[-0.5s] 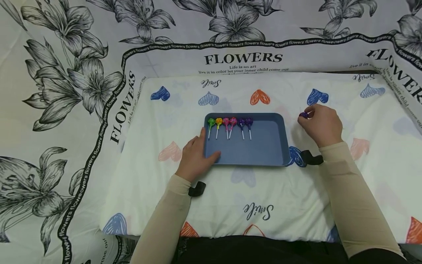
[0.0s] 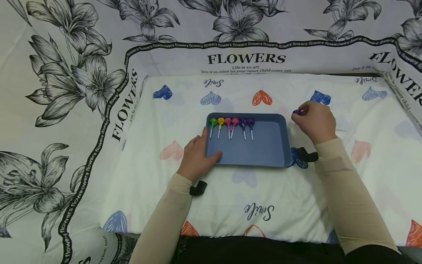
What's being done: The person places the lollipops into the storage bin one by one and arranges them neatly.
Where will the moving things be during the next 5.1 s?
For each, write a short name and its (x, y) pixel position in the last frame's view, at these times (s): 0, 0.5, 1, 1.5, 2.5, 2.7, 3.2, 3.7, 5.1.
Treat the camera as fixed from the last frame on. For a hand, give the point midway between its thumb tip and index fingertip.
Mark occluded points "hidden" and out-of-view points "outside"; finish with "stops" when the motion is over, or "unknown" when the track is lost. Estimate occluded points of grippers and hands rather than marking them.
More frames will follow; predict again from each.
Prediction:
purple lollipop: (297, 114) (288, 113) (277, 115) (270, 118) (260, 123) stops
right hand: (294, 113) (284, 111) (274, 114) (266, 117) (256, 122) (256, 123) (256, 124) (256, 125) (279, 117)

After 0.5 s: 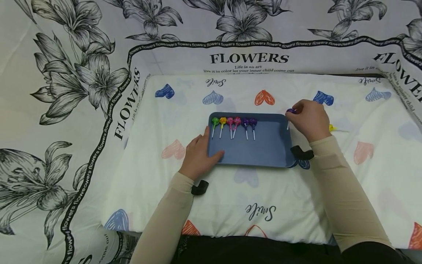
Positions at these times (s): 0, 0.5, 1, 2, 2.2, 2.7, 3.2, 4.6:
purple lollipop: (291, 113) (280, 116) (273, 118) (263, 122) stops
right hand: (287, 111) (277, 114) (269, 117) (259, 122) (259, 123) (258, 124) (258, 125) (282, 117)

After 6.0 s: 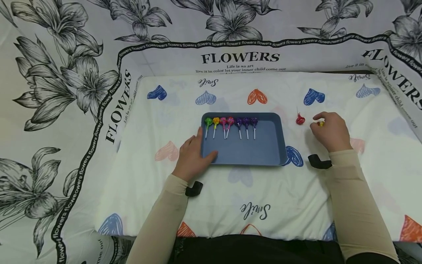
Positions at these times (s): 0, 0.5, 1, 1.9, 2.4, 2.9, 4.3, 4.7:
yellow and red lollipop: (321, 124) (320, 125) (318, 127) (313, 124) (304, 119) (294, 116) (265, 119) (261, 122)
right hand: (312, 122) (315, 126) (315, 128) (309, 124) (300, 119) (290, 116) (263, 119) (258, 120)

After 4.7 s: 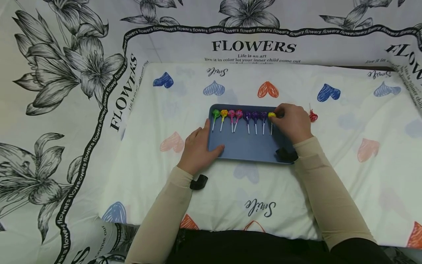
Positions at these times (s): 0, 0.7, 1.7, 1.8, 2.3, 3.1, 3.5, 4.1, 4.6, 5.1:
red lollipop: (313, 117) (313, 117) (313, 117) (313, 117) (312, 116) (313, 119) (312, 119) (309, 116) (302, 113) (286, 112)
right hand: (269, 115) (268, 117) (308, 106) (308, 108) (308, 115) (306, 120) (306, 122) (305, 116) (298, 109) (282, 110)

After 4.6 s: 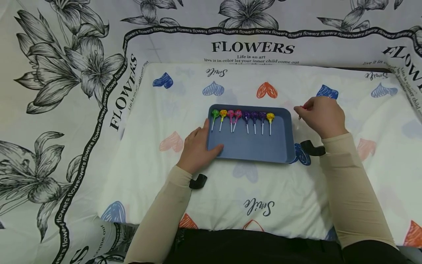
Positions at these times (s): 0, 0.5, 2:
red lollipop: (301, 114) (285, 113) hidden
right hand: (296, 109) (281, 110) unknown

